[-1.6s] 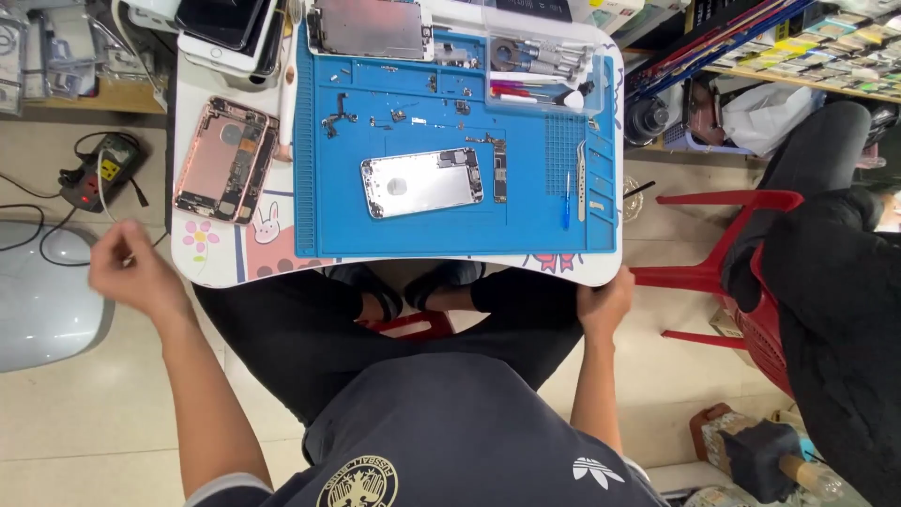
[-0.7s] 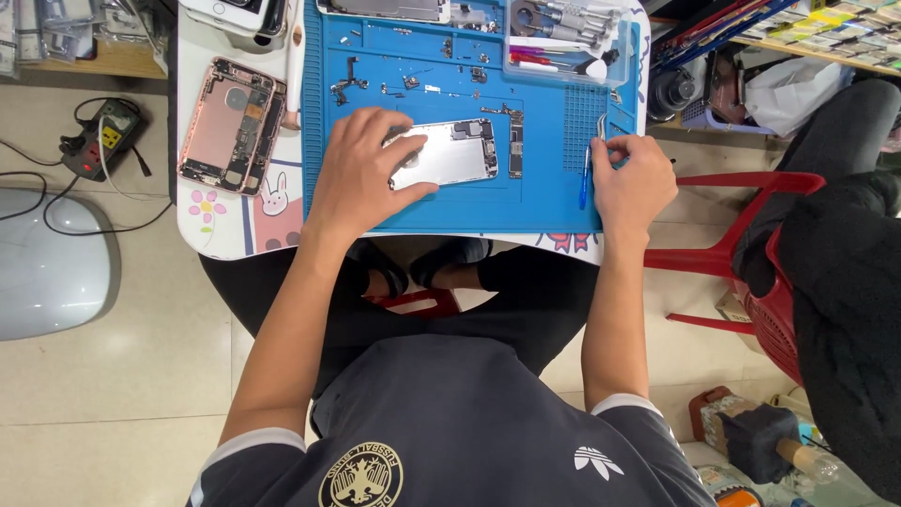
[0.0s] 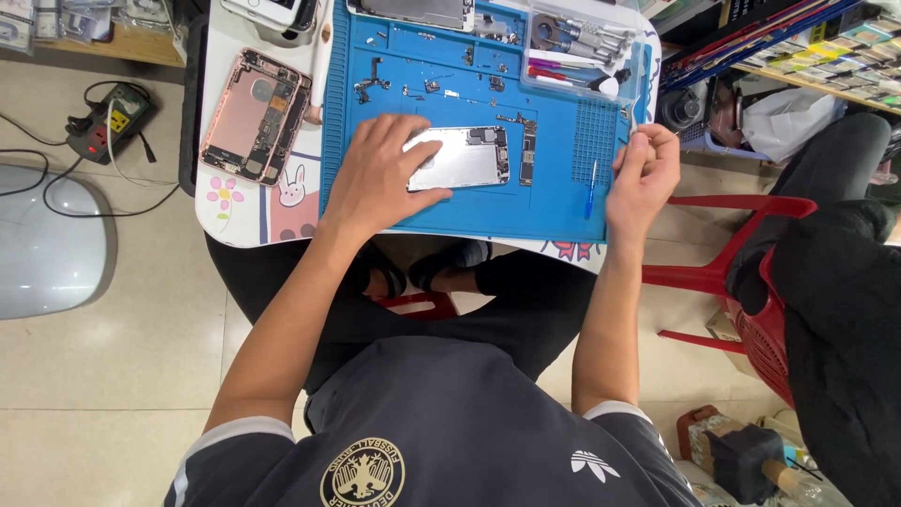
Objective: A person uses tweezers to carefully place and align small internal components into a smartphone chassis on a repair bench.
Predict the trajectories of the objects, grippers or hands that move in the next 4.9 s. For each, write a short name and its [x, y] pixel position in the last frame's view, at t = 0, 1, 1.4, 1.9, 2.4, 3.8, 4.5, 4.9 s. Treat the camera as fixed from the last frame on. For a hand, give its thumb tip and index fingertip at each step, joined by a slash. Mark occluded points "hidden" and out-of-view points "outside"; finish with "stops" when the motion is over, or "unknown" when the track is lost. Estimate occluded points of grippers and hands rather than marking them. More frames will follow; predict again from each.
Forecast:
curved metal tweezers: [635, 137] [483, 53] [472, 56] [468, 51] [481, 51] [477, 76] [487, 105] [487, 106]
left hand: [445, 190]/[437, 150] [445, 194]/[436, 148] [444, 192]/[439, 145] [430, 183]/[437, 140] [444, 118]/[431, 113] [410, 80]/[414, 80] [433, 108]/[430, 109] [433, 105]/[430, 102]
right hand: [645, 135]/[639, 129] [460, 42]/[458, 38] [460, 43]/[459, 41] [458, 44]/[457, 42] [472, 42]/[471, 41] [463, 70]/[460, 71] [485, 101]/[476, 96] [484, 101]/[475, 99]

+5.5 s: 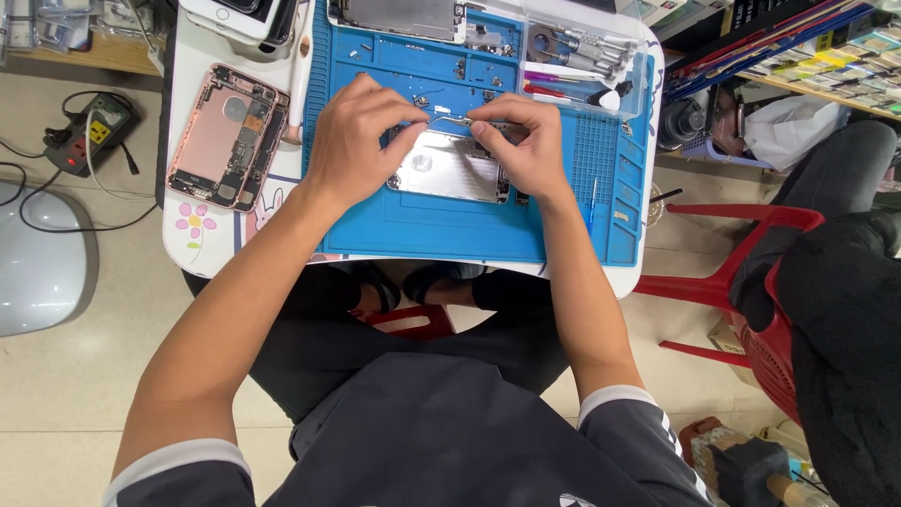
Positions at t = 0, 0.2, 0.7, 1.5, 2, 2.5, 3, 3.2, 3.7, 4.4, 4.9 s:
curved metal tweezers: [480, 123] [483, 119] [485, 125] [481, 130] [488, 116] [475, 121] [475, 123] [478, 120] [500, 180] [486, 196] [486, 190]
left hand: [424, 123]/[426, 118] [427, 122]/[426, 99] [438, 132]/[426, 105] [426, 118]/[427, 116] [419, 109]/[417, 110] [416, 107]/[415, 109] [418, 112]/[418, 113] [422, 115]/[420, 111] [432, 216]/[444, 171] [425, 198]/[431, 161] [424, 184]/[432, 151]
right hand: [472, 122]/[468, 119] [478, 117]/[473, 113] [475, 121]/[468, 118] [467, 124]/[459, 121] [478, 118]/[476, 100] [467, 118]/[466, 118] [468, 123]/[465, 121] [470, 120]/[468, 121] [503, 179]/[499, 177] [484, 192]/[481, 193] [488, 189]/[487, 189]

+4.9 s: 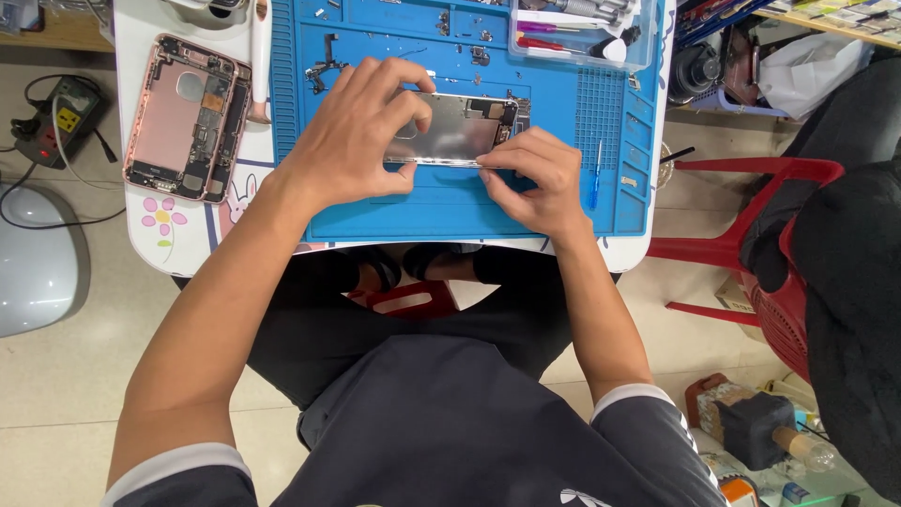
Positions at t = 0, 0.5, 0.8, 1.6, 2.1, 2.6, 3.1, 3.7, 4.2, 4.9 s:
left hand: [411, 161]/[416, 124] [408, 136]/[429, 116] [418, 133]/[435, 117] [420, 129]/[436, 122] [412, 117]/[437, 128] [412, 117]/[436, 129] [408, 118]/[439, 130] [411, 118]/[440, 129] [413, 121]/[438, 130] [427, 127]/[419, 139]

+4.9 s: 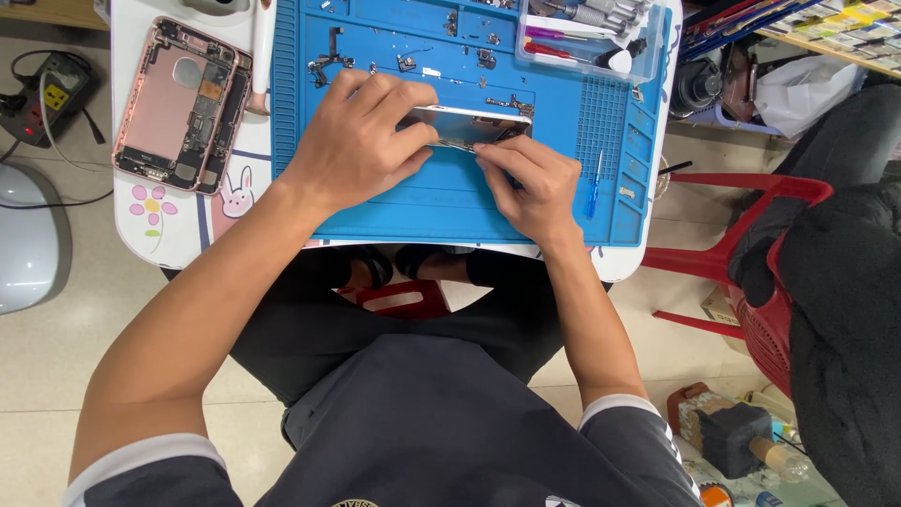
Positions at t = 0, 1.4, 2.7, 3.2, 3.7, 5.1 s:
silver phone chassis: [465, 127] [455, 130] [450, 141] stops
curved metal tweezers: [483, 152] [527, 200] outside stops
left hand: [428, 126]/[420, 138] [406, 113]/[407, 112] [443, 140]/[421, 128] [437, 133]/[423, 129] stops
right hand: [482, 151]/[475, 150] [511, 199]/[508, 186] outside stops

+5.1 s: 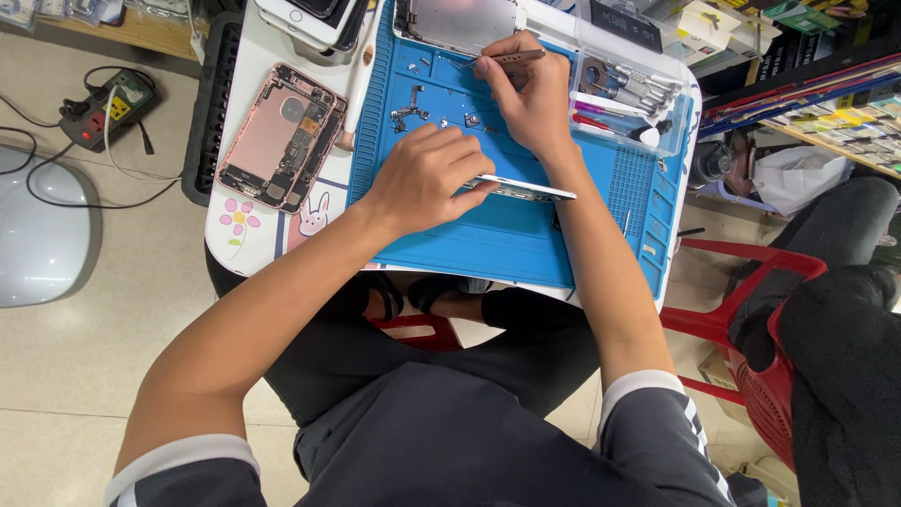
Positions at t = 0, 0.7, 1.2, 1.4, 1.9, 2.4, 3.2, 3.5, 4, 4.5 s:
curved metal tweezers: [508, 58] [508, 61] [604, 106] [654, 183] [551, 213] [541, 208] [540, 207] [542, 207] [592, 261] [618, 241]
left hand: [494, 180]/[484, 175] [494, 180]/[484, 175] [489, 202]/[490, 165] [485, 198]/[488, 157] [485, 189]/[484, 159] [487, 188]/[484, 159] [486, 188]/[484, 158] [487, 187]/[484, 157] [486, 187]/[484, 157] [478, 184]/[503, 125]
right hand: [482, 56]/[480, 69] [483, 59]/[481, 72] [585, 99]/[589, 96] [634, 172]/[635, 168] [535, 201]/[531, 204] [524, 197]/[524, 202] [522, 196]/[523, 201] [525, 196]/[523, 201] [577, 252]/[581, 246] [612, 249]/[613, 233]

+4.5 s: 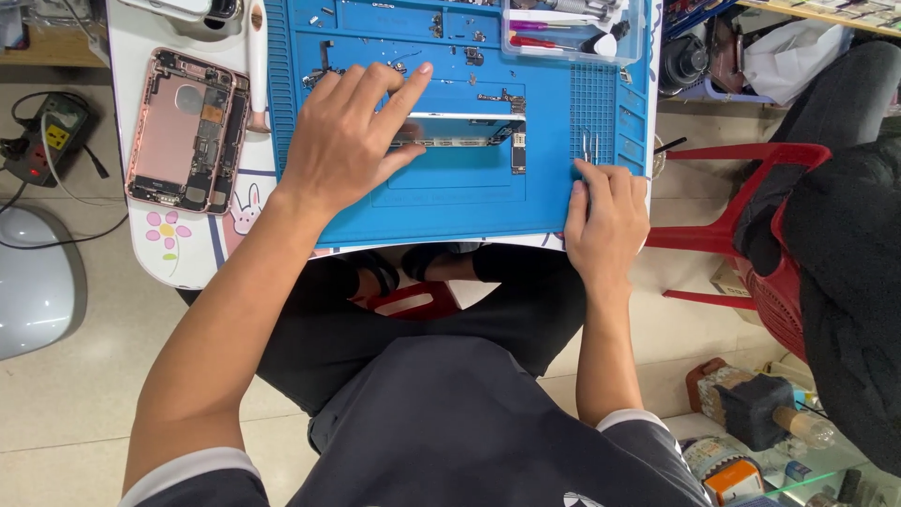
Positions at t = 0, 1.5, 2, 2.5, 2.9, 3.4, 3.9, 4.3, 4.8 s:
small blue screwdriver: [595, 165] [569, 154] [464, 142] [462, 124] [452, 118] stops
left hand: [422, 141]/[425, 68] [412, 141]/[414, 142] stops
right hand: [581, 182]/[580, 164] [587, 158]/[590, 148] [457, 144]/[470, 141] [460, 130]/[477, 110] [448, 122]/[464, 108] stops

